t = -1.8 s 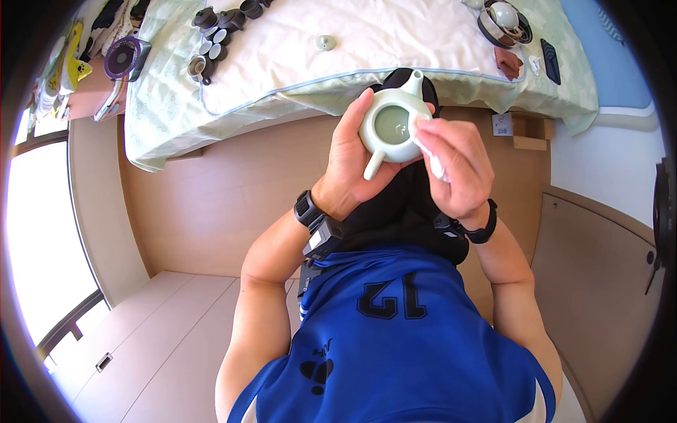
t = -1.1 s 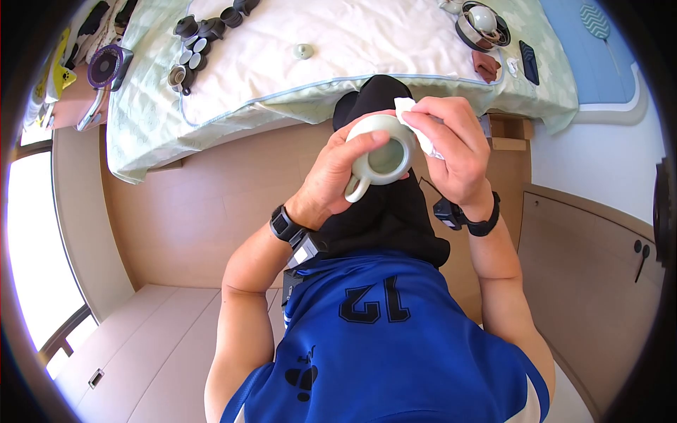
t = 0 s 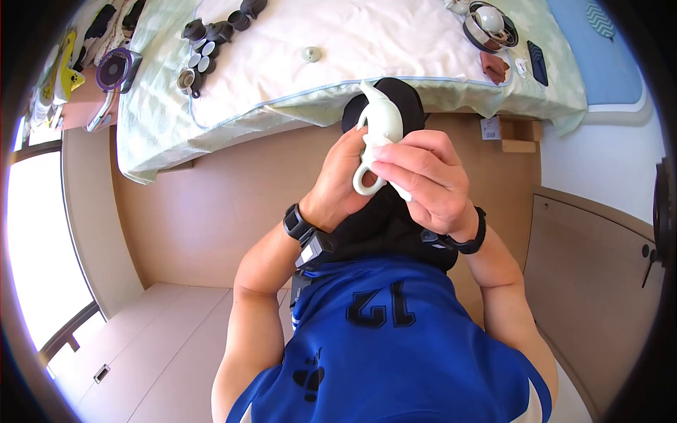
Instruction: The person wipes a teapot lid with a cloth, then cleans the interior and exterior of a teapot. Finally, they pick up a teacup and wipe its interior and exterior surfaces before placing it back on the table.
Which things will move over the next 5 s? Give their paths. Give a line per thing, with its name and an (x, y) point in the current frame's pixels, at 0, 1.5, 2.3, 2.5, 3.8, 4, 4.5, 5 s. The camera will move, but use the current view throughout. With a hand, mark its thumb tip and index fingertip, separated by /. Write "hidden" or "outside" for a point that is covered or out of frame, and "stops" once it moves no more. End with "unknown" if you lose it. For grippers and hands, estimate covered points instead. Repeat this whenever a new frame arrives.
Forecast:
pale green teapot: (381, 129) (390, 136) (396, 153) (396, 158) (377, 128) (379, 134) (378, 132) (373, 129)
white wiping cloth: (387, 164) (411, 121) (415, 126) (418, 127) (417, 147) (427, 150) (433, 130) (411, 128)
left hand: (372, 125)/(389, 124) (382, 130)/(398, 131) (389, 139)/(402, 127) (391, 147)/(407, 138) (367, 115)/(384, 111) (360, 104)/(392, 101) (352, 102)/(387, 110) (344, 102)/(380, 108)
right hand: (397, 183)/(381, 162) (409, 139)/(412, 132) (419, 130)/(413, 124) (423, 121)/(412, 116) (403, 149)/(414, 140) (417, 150)/(420, 141) (445, 118)/(438, 109) (417, 122)/(418, 111)

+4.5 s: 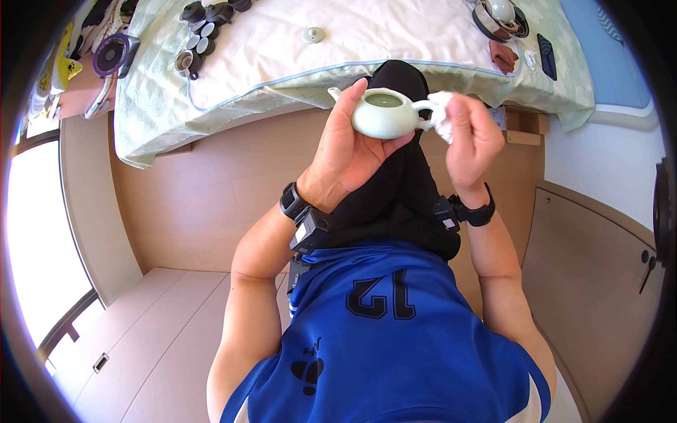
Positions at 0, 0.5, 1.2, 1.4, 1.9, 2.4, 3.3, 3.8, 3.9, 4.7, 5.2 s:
pale green teapot: (384, 114) (378, 110) (382, 106) (384, 112) (398, 142) (386, 131) (353, 107) (347, 112) (337, 103) (255, 32) (251, 31)
white wiping cloth: (442, 114) (419, 110) (420, 155) (430, 141) (424, 116) (435, 85) (429, 101) (379, 122) (387, 128) (389, 94) (364, 79)
left hand: (357, 82)/(394, 91) (349, 81)/(386, 89) (374, 92)/(391, 87) (384, 115)/(395, 88) (395, 131)/(407, 91) (400, 107)/(409, 98) (374, 88)/(407, 95) (376, 101)/(371, 63) (346, 88)/(354, 69) (248, 33)/(243, 40) (298, 33)/(296, 25)
right hand: (456, 102)/(448, 93) (426, 104)/(428, 93) (421, 143)/(415, 126) (430, 148)/(428, 129) (431, 106)/(418, 93) (446, 72)/(435, 61) (425, 114)/(434, 92) (385, 116)/(384, 111) (394, 117)/(391, 111) (398, 79)/(391, 78) (368, 69)/(362, 69)

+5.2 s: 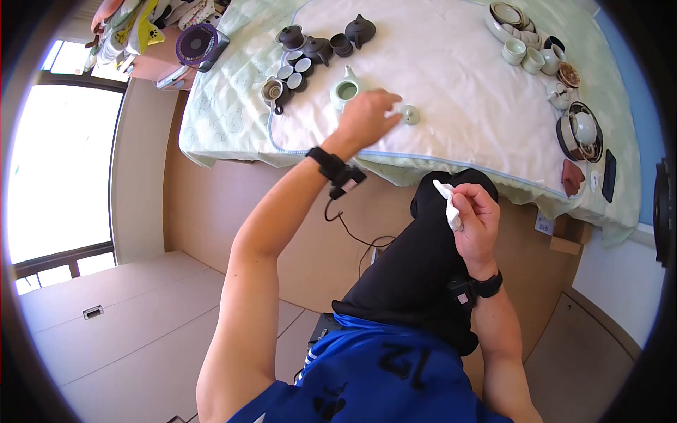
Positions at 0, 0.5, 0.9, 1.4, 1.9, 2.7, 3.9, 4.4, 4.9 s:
pale green teapot: (347, 94) (347, 94) (347, 94) (347, 94) (347, 94) (324, 84) stops
pale green teapot lid: (409, 115) (413, 113) (343, 89) (351, 89) (348, 90) (324, 81) stops
white wiping cloth: (451, 206) (456, 205) (453, 206) (449, 207) (448, 207) (443, 210) (443, 208) (448, 214) (504, 213)
left hand: (398, 116)/(397, 105) (408, 111)/(406, 105) (342, 89)/(336, 84) (348, 90)/(344, 85) (343, 94)/(323, 84) (324, 97)/(329, 106) (312, 104)/(302, 105) (423, 119)/(413, 84) (441, 170)/(462, 131)

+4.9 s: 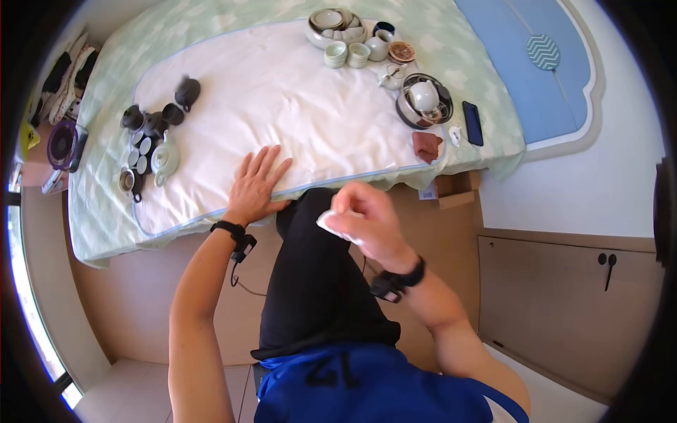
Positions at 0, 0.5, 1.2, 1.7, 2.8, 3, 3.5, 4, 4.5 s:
white wiping cloth: (334, 225) (417, 413) (355, 91) hidden (335, 257) (329, 273) (308, 304) (328, 284) (329, 250)
pale green teacup: (335, 52) (335, 52) (335, 52) (337, 52) (294, 245) (286, 258) (285, 259) (308, 268) (300, 256)
left hand: (286, 200)/(291, 157) (284, 202)/(290, 160) (283, 204)/(286, 158) (284, 204)/(282, 157) (278, 259)/(270, 215) (280, 274)/(282, 236) (258, 253)/(289, 248) (283, 264)/(315, 253) (268, 250)/(308, 244)
right hand: (330, 216)/(335, 213) (430, 358)/(426, 353) (346, 66)/(349, 80) (339, 48)/(353, 59) (306, 239)/(316, 254) (296, 251)/(308, 269) (311, 301)/(297, 291) (324, 274)/(309, 261) (335, 233)/(323, 216)

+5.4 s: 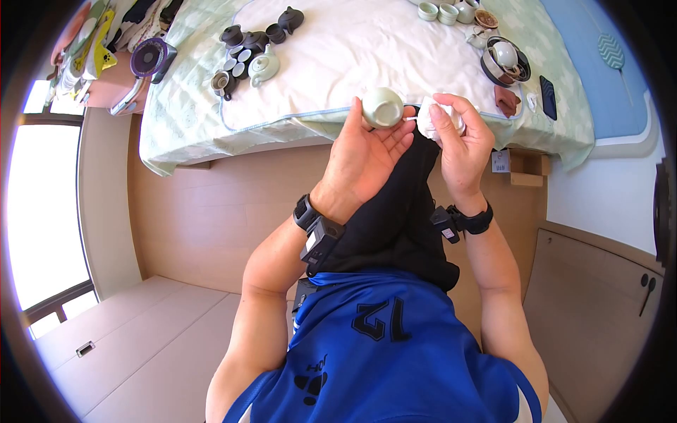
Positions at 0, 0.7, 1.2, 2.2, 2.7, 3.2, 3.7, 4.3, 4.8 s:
white wiping cloth: (432, 118) (427, 131) (442, 129) (435, 130) (426, 135) (431, 131) (432, 134) (434, 131) (429, 153)
pale green teacup: (382, 108) (394, 110) (392, 118) (408, 135) (405, 135) (406, 138) (409, 143) (414, 149) (413, 155)
left hand: (354, 98)/(396, 103) (364, 100)/(402, 102) (368, 109)/(405, 113) (388, 114)/(417, 114) (379, 112)/(417, 116) (424, 152)/(414, 115) (433, 164)/(416, 120) (434, 171)/(422, 124) (429, 167)/(423, 152)
right hand: (435, 110)/(434, 101) (428, 128)/(422, 111) (447, 126)/(445, 109) (437, 130)/(434, 118) (432, 136)/(432, 125) (437, 137)/(435, 124) (439, 139)/(437, 125) (440, 137)/(439, 125) (440, 157)/(437, 145)

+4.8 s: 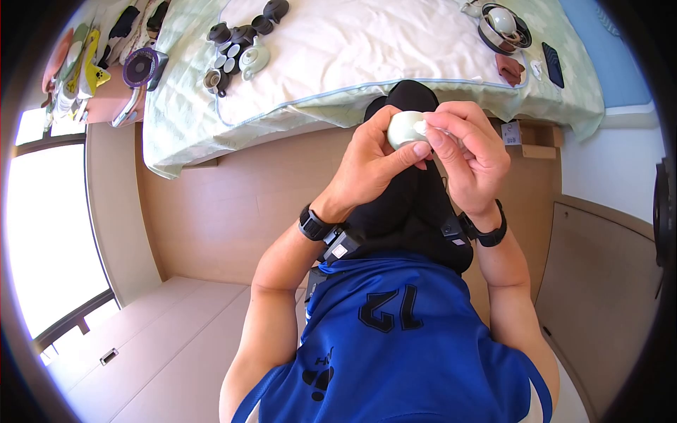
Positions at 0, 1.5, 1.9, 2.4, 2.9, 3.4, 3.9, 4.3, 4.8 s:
white wiping cloth: (422, 128) (431, 106) (434, 108) (410, 119) (426, 112) (424, 111) (432, 110) (450, 118) (503, 310)
left hand: (425, 143)/(419, 127) (409, 137)/(412, 108) (400, 122)/(402, 102) (393, 109)/(402, 94) (397, 114)/(406, 98) (418, 137)/(419, 109) (419, 138)/(416, 99) (409, 134)/(407, 97) (401, 125)/(404, 103)
right hand: (435, 131)/(430, 118) (441, 108)/(440, 98) (445, 110)/(443, 102) (427, 120)/(427, 112) (434, 116)/(433, 107) (434, 112)/(432, 104) (441, 113)/(439, 105) (454, 124)/(459, 102) (473, 329)/(514, 287)

